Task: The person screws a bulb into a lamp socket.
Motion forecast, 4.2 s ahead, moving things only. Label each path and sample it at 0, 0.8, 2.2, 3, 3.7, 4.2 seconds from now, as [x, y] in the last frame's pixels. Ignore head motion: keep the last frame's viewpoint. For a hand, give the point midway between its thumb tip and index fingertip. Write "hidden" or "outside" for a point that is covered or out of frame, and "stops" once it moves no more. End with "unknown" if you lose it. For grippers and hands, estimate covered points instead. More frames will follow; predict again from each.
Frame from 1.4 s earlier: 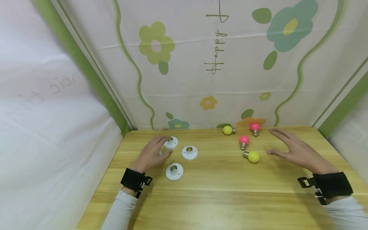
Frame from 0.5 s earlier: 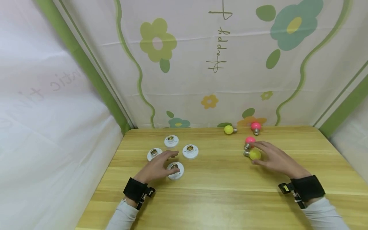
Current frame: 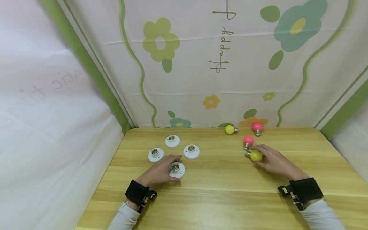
white round lamp socket: [177, 169] [177, 170] [187, 170] [196, 171] [201, 172] [206, 172]
yellow light bulb: [255, 155] [255, 156] [247, 155] [240, 157] [231, 159] [224, 162]
left hand: [181, 171] [180, 174] [190, 174] [198, 176] [205, 175] [208, 176]
right hand: [254, 157] [254, 158] [246, 158] [240, 160] [231, 162] [224, 165]

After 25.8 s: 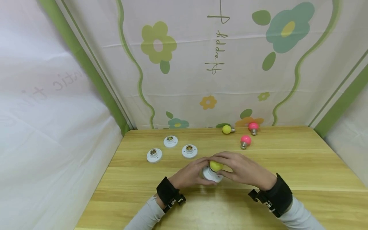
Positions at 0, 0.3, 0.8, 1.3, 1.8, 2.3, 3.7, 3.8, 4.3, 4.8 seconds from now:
white round lamp socket: [212, 174] [212, 173] [213, 173] [212, 170] [213, 167] [223, 165] [239, 164] stops
yellow light bulb: [216, 165] [216, 164] [217, 163] [215, 162] [218, 159] [227, 157] [242, 156] stops
left hand: [217, 175] [217, 175] [219, 175] [218, 170] [218, 167] [212, 167] [205, 166] [204, 165] [199, 161] [193, 152]
right hand: [214, 168] [213, 168] [214, 167] [214, 165] [217, 163] [224, 160] [241, 159] [241, 159] [249, 148] [248, 139]

